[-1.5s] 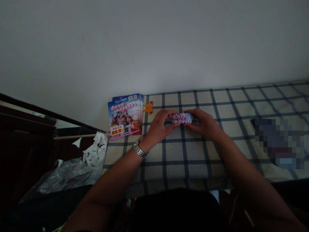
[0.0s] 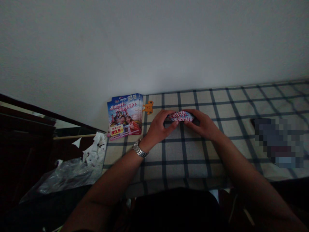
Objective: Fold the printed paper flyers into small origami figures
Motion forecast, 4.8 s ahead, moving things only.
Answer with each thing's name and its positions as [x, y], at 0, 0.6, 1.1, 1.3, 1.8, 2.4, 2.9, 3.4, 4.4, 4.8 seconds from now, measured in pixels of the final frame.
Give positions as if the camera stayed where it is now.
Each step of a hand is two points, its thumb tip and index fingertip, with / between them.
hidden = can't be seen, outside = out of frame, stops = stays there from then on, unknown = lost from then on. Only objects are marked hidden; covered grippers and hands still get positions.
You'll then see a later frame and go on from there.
folded paper origami figure: [181, 117] [181, 118] [179, 117] [179, 117] [184, 109] [210, 96] stops
left hand: [178, 123]/[176, 114] [179, 124]/[178, 114] [178, 123]/[177, 113] [176, 122]/[177, 112] [175, 120]/[174, 107] [173, 121]/[175, 114] [173, 121]/[175, 116] [174, 121]/[175, 116] [174, 123]/[176, 118] [168, 127]/[170, 122]
right hand: [185, 124]/[183, 111] [184, 125]/[182, 114] [187, 120]/[185, 110] [189, 117]/[188, 108] [192, 113]/[194, 110] [214, 103]/[217, 102] [214, 103]/[217, 101] [201, 108]/[201, 102] [188, 116]/[187, 114] [188, 116]/[187, 114]

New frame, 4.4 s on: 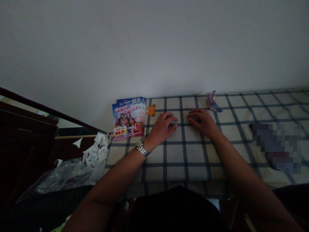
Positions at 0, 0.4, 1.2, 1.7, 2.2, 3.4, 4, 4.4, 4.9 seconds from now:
printed paper flyer: [127, 120] [127, 120] [128, 120] [126, 120] [128, 118] [175, 122] stops
left hand: [176, 126]/[178, 121] [170, 129]/[172, 125] [132, 138]/[132, 129] [128, 134]/[129, 130] [126, 128]/[128, 129] [180, 142]/[180, 141] [172, 128]/[173, 115] [170, 127]/[172, 114] [170, 127]/[171, 114]
right hand: [190, 120]/[188, 118] [189, 120]/[188, 118] [190, 119]/[188, 118] [190, 120]/[188, 119] [190, 120]/[188, 119] [185, 125]/[182, 115] [185, 127]/[182, 116] [185, 126]/[182, 116] [182, 143]/[176, 130]

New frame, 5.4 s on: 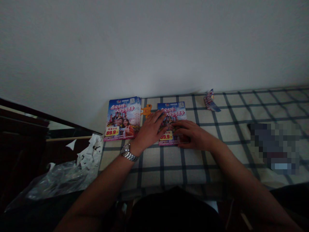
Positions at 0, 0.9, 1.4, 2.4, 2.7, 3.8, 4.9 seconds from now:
left hand: [167, 128]/[168, 115] [170, 141]/[170, 136] [168, 132]/[171, 130] [166, 127]/[167, 126] [166, 125]/[167, 124] [167, 127]/[168, 119] [166, 127]/[166, 118]
right hand: [180, 145]/[174, 136] [181, 139]/[177, 136] [184, 136]/[180, 130] [184, 127]/[183, 127] [183, 127]/[182, 127] [184, 128]/[183, 127] [183, 126]/[182, 124]

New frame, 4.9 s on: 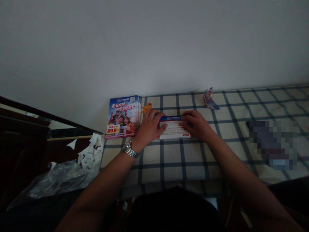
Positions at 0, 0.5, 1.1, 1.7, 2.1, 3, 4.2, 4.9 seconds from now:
left hand: [166, 125]/[165, 116] [166, 124]/[166, 119] [164, 125]/[166, 119] [164, 125]/[164, 120] [164, 124]/[164, 120] [164, 124]/[164, 120] [164, 124]/[164, 120] [165, 124]/[168, 122]

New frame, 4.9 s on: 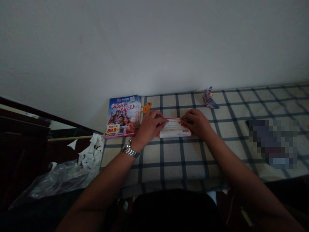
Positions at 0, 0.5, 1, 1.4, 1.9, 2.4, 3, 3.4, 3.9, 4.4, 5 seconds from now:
left hand: [165, 124]/[168, 121] [164, 124]/[169, 122] [168, 129]/[171, 124] [169, 130]/[172, 125] [170, 130]/[172, 125] [172, 131]/[172, 125] [173, 134]/[173, 125] [173, 134]/[173, 124] [172, 135]/[173, 125] [172, 136]/[173, 124] [173, 137]/[173, 124]
right hand: [182, 122]/[181, 121] [182, 122]/[181, 121] [183, 122]/[181, 121] [183, 120]/[182, 122] [181, 126]/[179, 124] [177, 130]/[177, 125] [176, 134]/[177, 123] [176, 135]/[176, 123] stops

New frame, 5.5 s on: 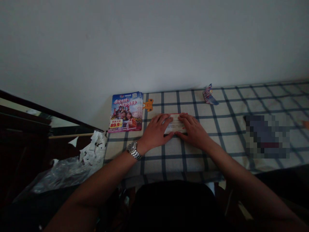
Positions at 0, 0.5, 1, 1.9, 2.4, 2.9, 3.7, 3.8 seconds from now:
left hand: [173, 133]/[174, 120] [171, 133]/[173, 120] [171, 133]/[173, 120] [171, 133]/[173, 120] [173, 130]/[171, 116] [170, 128]/[167, 120] [174, 130]/[177, 121] [174, 130]/[177, 121]
right hand: [176, 132]/[177, 119] [174, 133]/[177, 119] [180, 133]/[177, 119] [179, 133]/[177, 119] [181, 128]/[175, 119] [182, 125]/[177, 121] [185, 127]/[180, 123] [185, 127]/[180, 124]

